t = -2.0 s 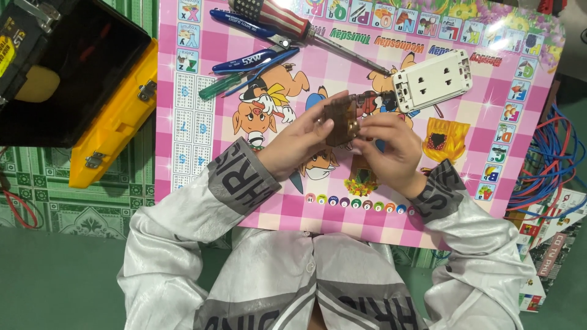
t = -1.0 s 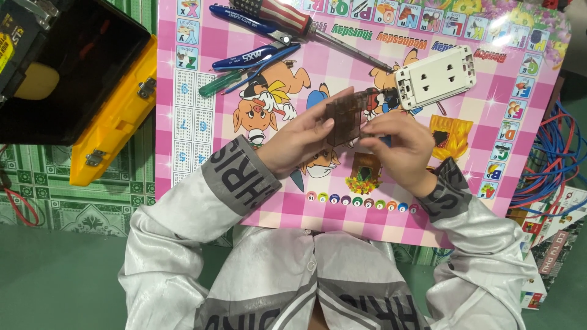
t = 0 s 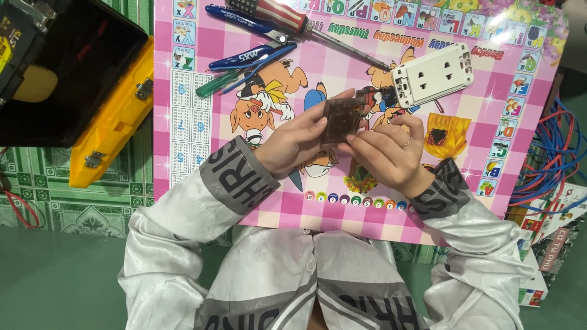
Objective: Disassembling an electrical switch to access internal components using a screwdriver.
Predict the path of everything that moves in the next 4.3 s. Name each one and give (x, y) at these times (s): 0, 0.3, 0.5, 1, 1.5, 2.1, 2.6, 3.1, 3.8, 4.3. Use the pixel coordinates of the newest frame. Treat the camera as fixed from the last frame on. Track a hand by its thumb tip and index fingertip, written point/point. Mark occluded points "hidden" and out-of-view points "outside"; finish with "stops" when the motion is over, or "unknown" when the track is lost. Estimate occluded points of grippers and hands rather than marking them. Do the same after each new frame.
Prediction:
brown translucent switch housing: (341, 121) (343, 121) (344, 121) (339, 118) (340, 119) (340, 121) (335, 129) (338, 137) (355, 123) (348, 128)
left hand: (328, 122)/(353, 94) (329, 125)/(353, 96) (329, 125)/(353, 96) (322, 115)/(347, 91) (323, 118)/(350, 95) (322, 120)/(348, 95) (346, 153)/(341, 91) (345, 152)/(345, 106) (333, 125)/(333, 94) (337, 135)/(336, 95)
right hand: (344, 139)/(347, 135) (344, 138)/(345, 135) (343, 138)/(347, 137) (334, 148)/(341, 126) (342, 141)/(354, 106) (350, 142)/(370, 107) (354, 146)/(344, 119) (340, 147)/(338, 132) (361, 117)/(354, 111) (352, 128)/(347, 117)

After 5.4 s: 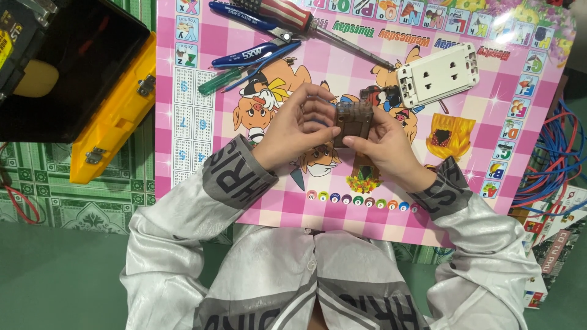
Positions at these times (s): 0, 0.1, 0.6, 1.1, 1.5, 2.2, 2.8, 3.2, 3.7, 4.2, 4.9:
short blue two-core wire: (262, 65) (262, 65) (262, 65) (272, 49) (282, 74) (312, 127) (328, 150) (328, 152) (342, 163) stops
left hand: (337, 132)/(331, 98) (337, 133)/(331, 98) (259, 64)/(256, 51) (259, 55)/(261, 44) (296, 96)/(286, 74) (321, 129)/(314, 127) (326, 154)/(333, 150) (330, 155)/(335, 152) (346, 170)/(343, 169) (350, 164)/(360, 157) (358, 170)/(366, 160)

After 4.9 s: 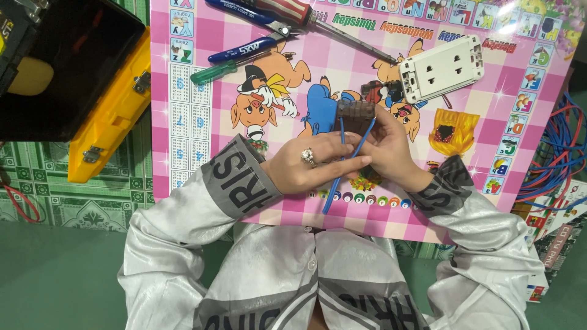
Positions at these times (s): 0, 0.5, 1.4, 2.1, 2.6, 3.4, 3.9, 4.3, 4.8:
brown translucent switch housing: (355, 118) (375, 163) (367, 197) (351, 127) (355, 137) (363, 177) (363, 177) (354, 177) (362, 176)
short blue two-core wire: (343, 167) hidden hidden (330, 158) (326, 189) (332, 222) (333, 220) (332, 223) (340, 224)
left hand: (359, 170)/(368, 159) (352, 195)/(366, 190) (350, 207)/(346, 197) (341, 149)/(350, 143) (341, 160)/(347, 156) (342, 183)/(346, 195) (347, 186)/(349, 196) (345, 184)/(346, 189) (352, 180)/(347, 166)
right hand: (345, 136)/(351, 116) (365, 178)/(371, 169) (356, 204)/(365, 201) (344, 143)/(348, 126) (342, 158)/(347, 138) (359, 185)/(355, 172) (360, 192)/(355, 171) (358, 190)/(347, 171) (347, 170)/(350, 166)

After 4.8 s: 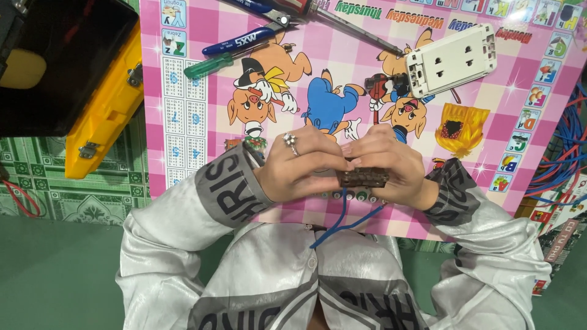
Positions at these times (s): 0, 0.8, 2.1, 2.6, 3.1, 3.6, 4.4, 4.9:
brown translucent switch housing: (363, 176) (361, 177) (352, 153) (355, 159) (355, 129) (356, 117) (355, 111) (357, 117)
short blue two-core wire: (340, 225) (346, 230) (362, 194) (362, 196) (361, 169) (355, 158) stops
left hand: (353, 180)/(348, 166) (351, 180)/(347, 174) (346, 171)/(338, 164) (345, 172)/(339, 166) (343, 137)/(341, 132) (340, 129)/(342, 119) (343, 130)/(345, 115) (343, 136)/(345, 124)
right hand: (349, 169)/(351, 164) (346, 169)/(352, 163) (346, 184)/(337, 192) (344, 187)/(339, 195) (349, 155)/(344, 168) (346, 142)/(341, 153) (345, 135)/(339, 145) (343, 141)/(339, 139)

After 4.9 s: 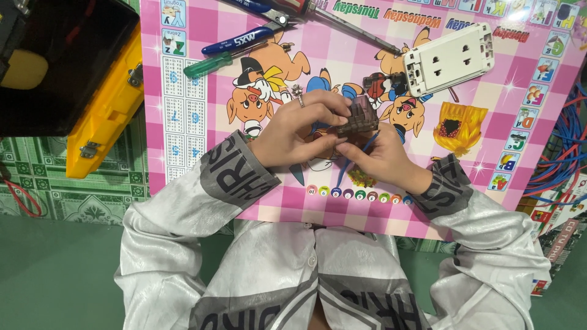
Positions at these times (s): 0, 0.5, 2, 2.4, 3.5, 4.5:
brown translucent switch housing: (356, 118) (335, 90) (357, 137) (357, 163) (360, 178) (368, 137)
short blue two-core wire: (352, 158) (344, 145) (354, 182) (342, 206) (333, 218) (358, 169)
small green screwdriver: (214, 63) (214, 63) (214, 63) (214, 63) (376, 88) (383, 89)
left hand: (342, 137)/(344, 125) (322, 110)/(318, 93) (351, 150)/(350, 135) (344, 178)/(344, 163) (342, 188)/(348, 174) (350, 152)/(354, 138)
right hand: (343, 143)/(339, 140) (393, 126)/(363, 118) (293, 54)/(293, 51) (272, 53)/(268, 47) (384, 90)/(376, 81) (396, 127)/(390, 117)

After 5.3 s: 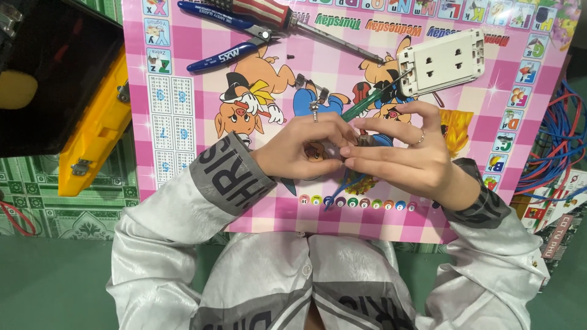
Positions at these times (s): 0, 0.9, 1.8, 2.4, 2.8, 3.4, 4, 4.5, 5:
small green screwdriver: (369, 101) (369, 101) (369, 101) (369, 101) (369, 101) (369, 101) (369, 101) (369, 101) (421, 88)
left hand: (337, 164)/(336, 155) (336, 160)/(338, 146) (341, 160)/(337, 149) (337, 158)/(339, 144) (340, 158)/(339, 146) (339, 156)/(340, 143) (339, 159)/(343, 146) stops
right hand: (355, 159)/(346, 163) (351, 149)/(345, 149) (361, 167)/(342, 153) (360, 168)/(344, 153) (394, 168)/(376, 154) (359, 145)/(346, 145) (353, 165)/(350, 155) (402, 99)/(398, 91) (413, 95)/(428, 76)

